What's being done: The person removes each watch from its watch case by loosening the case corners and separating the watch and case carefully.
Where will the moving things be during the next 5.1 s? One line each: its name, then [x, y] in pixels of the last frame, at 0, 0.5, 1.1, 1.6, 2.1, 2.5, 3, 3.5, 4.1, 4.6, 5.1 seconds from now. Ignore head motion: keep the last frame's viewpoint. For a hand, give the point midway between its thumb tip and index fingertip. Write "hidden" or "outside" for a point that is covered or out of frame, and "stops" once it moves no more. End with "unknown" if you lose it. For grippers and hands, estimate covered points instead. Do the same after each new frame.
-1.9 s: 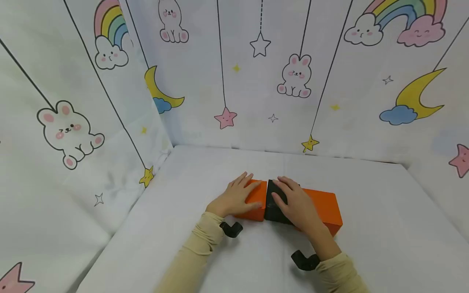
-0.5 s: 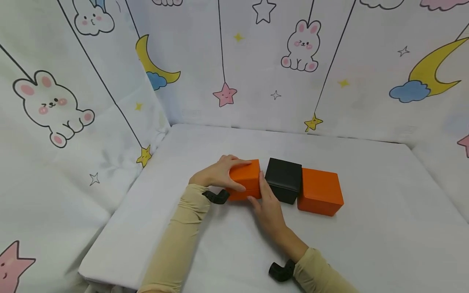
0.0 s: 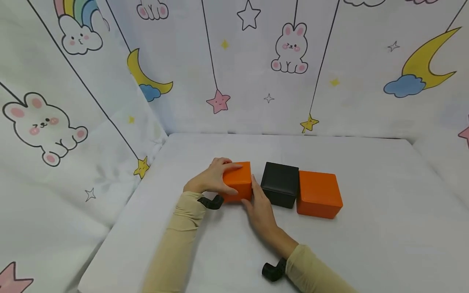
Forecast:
orange watch case: [237, 181] [244, 183] [244, 186] [245, 189] [245, 190] [245, 188] [245, 184] [243, 182] stops
left hand: [241, 178] [247, 181] [248, 181] [251, 174] [249, 169] [249, 166] [247, 155] [244, 153] [231, 161] [243, 187] [243, 188]
right hand: [248, 188] [255, 191] [254, 197] stops

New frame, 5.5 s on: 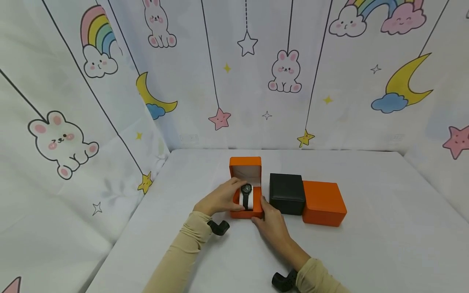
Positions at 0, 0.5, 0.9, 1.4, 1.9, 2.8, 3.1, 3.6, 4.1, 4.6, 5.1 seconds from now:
black wristwatch: [246, 192] [247, 190] [247, 190] [250, 185] [252, 192] [260, 199] [261, 201] [262, 202] [264, 206] [267, 210] [264, 196]
white watch cushion: [246, 198] [247, 196] [247, 196] [250, 190] [252, 197] [260, 204] [261, 206] [261, 209] [264, 213] [265, 217] [263, 201]
left hand: [247, 196] [247, 193] [247, 194] [250, 190] [253, 196] [260, 203] [260, 205] [261, 208] [263, 211] [265, 214] [262, 201]
right hand: [258, 207] [258, 205] [257, 208] [257, 211] [261, 207] [270, 192] [269, 193] [269, 196] [273, 201] [275, 206] [274, 192]

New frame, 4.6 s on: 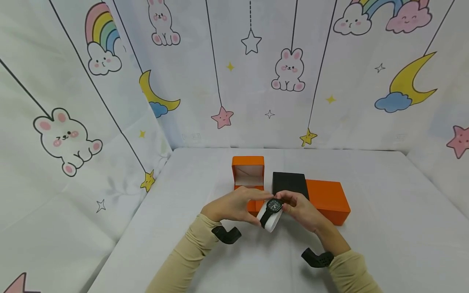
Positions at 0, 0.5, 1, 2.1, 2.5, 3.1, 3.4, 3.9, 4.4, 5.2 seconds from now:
black wristwatch: [272, 208] [269, 195] [269, 180] [271, 182] [265, 196] [276, 200] [279, 201] [280, 196] [285, 199] [289, 197]
white watch cushion: [270, 216] [267, 200] [268, 187] [267, 189] [261, 203] [270, 207] [270, 207] [271, 201] [271, 200] [268, 206]
left hand: [269, 213] [266, 199] [266, 188] [266, 190] [262, 200] [270, 206] [271, 207] [270, 201] [270, 200] [265, 209]
right hand: [279, 205] [277, 191] [274, 191] [275, 194] [279, 189] [278, 196] [280, 196] [283, 190] [286, 189] [290, 187]

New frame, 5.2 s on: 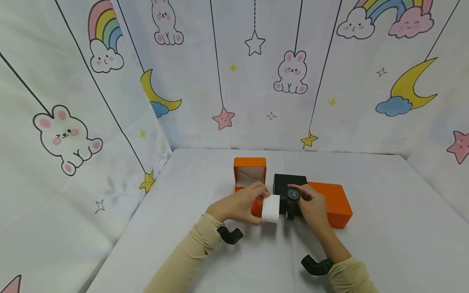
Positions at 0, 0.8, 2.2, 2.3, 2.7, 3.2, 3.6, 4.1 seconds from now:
white watch cushion: [270, 208] [250, 196] stops
left hand: [268, 211] [249, 199] [253, 206] [253, 205] [255, 184] [251, 191] [248, 188] [250, 193]

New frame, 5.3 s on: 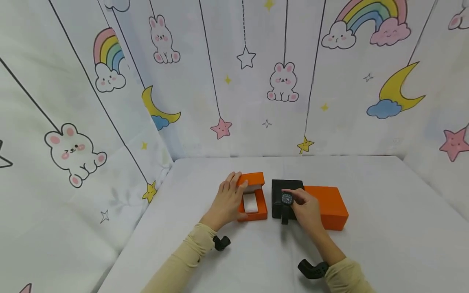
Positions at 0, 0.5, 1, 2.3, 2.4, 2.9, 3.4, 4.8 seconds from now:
black wristwatch: [287, 203] [288, 203] [287, 202] [381, 245] [383, 245] [393, 243] [392, 245] [390, 252]
left hand: [248, 201] [249, 202] [249, 203] [260, 210] stops
right hand: [286, 194] [288, 194] [288, 194] [382, 237] [386, 238] [395, 236] [390, 235] [392, 246]

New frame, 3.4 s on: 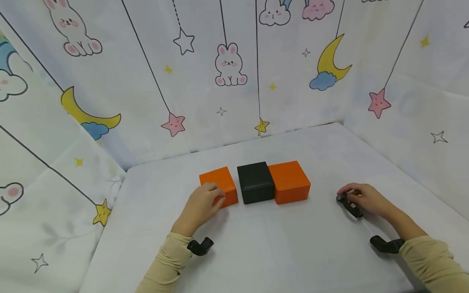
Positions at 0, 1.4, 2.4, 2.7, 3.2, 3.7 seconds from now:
black wristwatch: [348, 203] [348, 210] [340, 209] [341, 208] [343, 201] [343, 205]
right hand: [346, 195] [348, 204] [347, 210] [347, 213] [346, 205] [346, 193]

